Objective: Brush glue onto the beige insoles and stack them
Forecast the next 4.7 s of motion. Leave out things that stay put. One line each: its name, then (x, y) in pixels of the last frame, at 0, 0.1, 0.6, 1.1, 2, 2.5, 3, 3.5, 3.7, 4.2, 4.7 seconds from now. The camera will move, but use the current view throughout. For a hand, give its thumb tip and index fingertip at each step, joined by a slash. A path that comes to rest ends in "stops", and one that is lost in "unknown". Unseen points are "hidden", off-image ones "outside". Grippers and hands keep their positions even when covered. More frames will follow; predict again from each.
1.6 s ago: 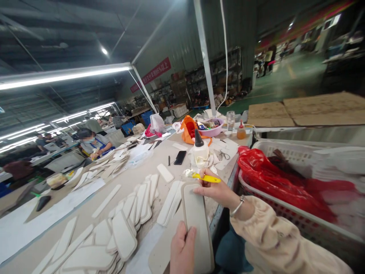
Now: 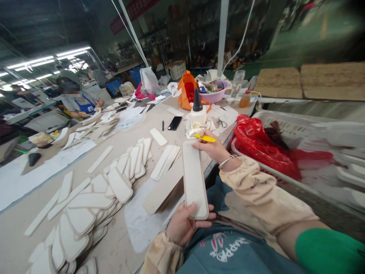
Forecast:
yellow glue brush: (204, 138) (206, 137) (203, 141) (192, 147) (182, 161) (165, 201) (177, 171) (197, 155) (202, 157) (203, 162) (189, 163)
beige insole with white pad: (194, 179) (194, 179) (191, 182) (182, 188) (168, 200) (167, 200) (168, 200) (147, 190) (105, 174) (108, 180) (108, 180)
left hand: (198, 203)/(205, 202) (195, 203)/(204, 201) (190, 207)/(195, 205) (177, 214)/(184, 211) (156, 220)/(162, 222) unknown
right hand: (193, 145)/(202, 139) (194, 145)/(203, 139) (193, 148)/(201, 142) (182, 154)/(191, 148) (175, 168)/(178, 163) (165, 221)/(164, 209) (174, 184)/(174, 176) (191, 161)/(194, 156) (197, 162)/(199, 160) (198, 166)/(198, 163) (191, 158)/(188, 163)

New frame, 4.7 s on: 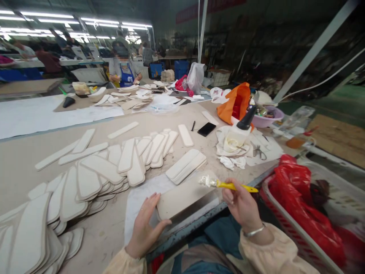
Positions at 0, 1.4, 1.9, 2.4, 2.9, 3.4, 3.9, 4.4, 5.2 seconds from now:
yellow glue brush: (229, 186) (248, 143) (252, 142) (248, 157) (194, 202) (226, 183) (200, 211) (191, 205) (222, 175)
right hand: (234, 182)/(226, 185) (242, 141)/(242, 143) (248, 137)/(247, 142) (256, 153)/(253, 158) (188, 203)/(186, 208) (220, 183)/(219, 182) (196, 210)/(194, 216) (186, 204)/(185, 211) (217, 171)/(219, 180)

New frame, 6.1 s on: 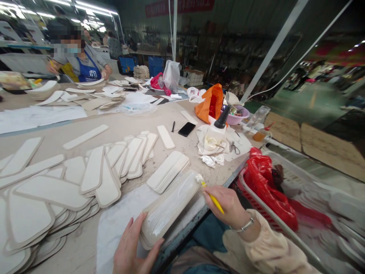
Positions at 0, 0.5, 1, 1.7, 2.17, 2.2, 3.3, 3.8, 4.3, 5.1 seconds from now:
yellow glue brush: (210, 194) (218, 191) (208, 209) (190, 216) (201, 200) (205, 195) (235, 176) (234, 177) (235, 176) (206, 180)
white insole pad: (165, 170) (165, 170) (165, 170) (165, 170) (165, 170) (165, 170) (165, 170) (165, 170) (175, 166) (176, 203)
left hand: (155, 238)/(143, 217) (156, 237)/(144, 216) (155, 238)/(143, 217) (160, 242)/(143, 217) (157, 240)/(143, 217) (157, 240)/(143, 217) (154, 178)/(150, 175) (156, 177)/(151, 178) (161, 173)/(156, 177) (122, 236)/(127, 230)
right hand: (207, 198)/(201, 194) (214, 188)/(211, 192) (201, 211)/(196, 207) (184, 214)/(184, 224) (196, 196)/(195, 203) (200, 191)/(199, 199) (233, 173)/(228, 172) (232, 174)/(226, 172) (231, 175)/(226, 173) (195, 184)/(204, 181)

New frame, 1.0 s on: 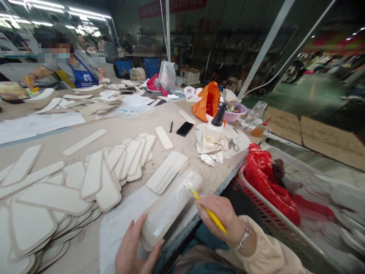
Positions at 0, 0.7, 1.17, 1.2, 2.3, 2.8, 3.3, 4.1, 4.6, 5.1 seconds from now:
yellow glue brush: (206, 208) (188, 216) (199, 199) (203, 194) (232, 174) (232, 175) (233, 174) (204, 179) stops
white insole pad: (164, 170) (164, 170) (164, 170) (164, 170) (164, 170) (164, 170) (172, 167) (176, 203) (174, 203) (173, 206)
left hand: (156, 239)/(142, 219) (161, 243)/(143, 219) (158, 241)/(143, 219) (158, 241)/(143, 219) (153, 180)/(149, 177) (155, 179)/(151, 181) (158, 175)/(153, 179) (122, 239)/(128, 233) (138, 263)/(146, 245) (139, 255)/(152, 239)
right hand: (199, 211)/(194, 206) (182, 214)/(183, 225) (194, 195)/(193, 203) (198, 191)/(197, 198) (230, 171)/(226, 170) (229, 172)/(224, 171) (228, 173)/(224, 171) (193, 184)/(202, 180) (191, 181)/(200, 177) (191, 180)/(198, 176)

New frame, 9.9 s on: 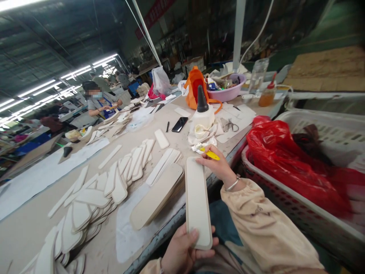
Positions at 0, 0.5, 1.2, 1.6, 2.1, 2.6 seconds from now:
yellow glue brush: (208, 153) (207, 153) (205, 155) (196, 163) (195, 165) (201, 160)
beige insole: (198, 202) (196, 205) (193, 202) (191, 211) (185, 211) (114, 205)
white insole pad: (198, 202) (196, 205) (193, 202) (190, 212) (184, 212) (113, 205)
left hand: (199, 230)/(206, 223) (197, 236)/(204, 225) (194, 234)/(201, 221) (187, 209)/(195, 206) (182, 218)/(194, 213) (105, 205)/(114, 198)
right hand: (198, 160)/(207, 154) (195, 160)/(205, 155) (192, 161)/(203, 156) (184, 169)/(194, 163) (183, 167)/(193, 165) (192, 161)/(199, 159)

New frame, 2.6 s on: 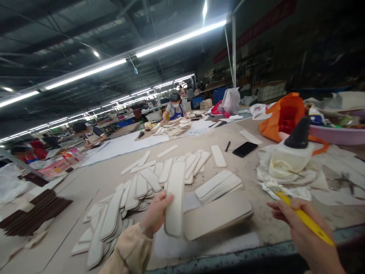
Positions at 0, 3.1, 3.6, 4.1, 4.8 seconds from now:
yellow glue brush: (299, 215) (298, 181) (215, 213) (220, 209) (218, 217)
beige insole: (175, 198) (161, 177) stops
white insole pad: (175, 198) (161, 177) stops
right hand: (281, 206)/(291, 209) (318, 179)/(316, 188) (212, 209)/(210, 211) (214, 205)/(215, 208) (214, 211)/(214, 216)

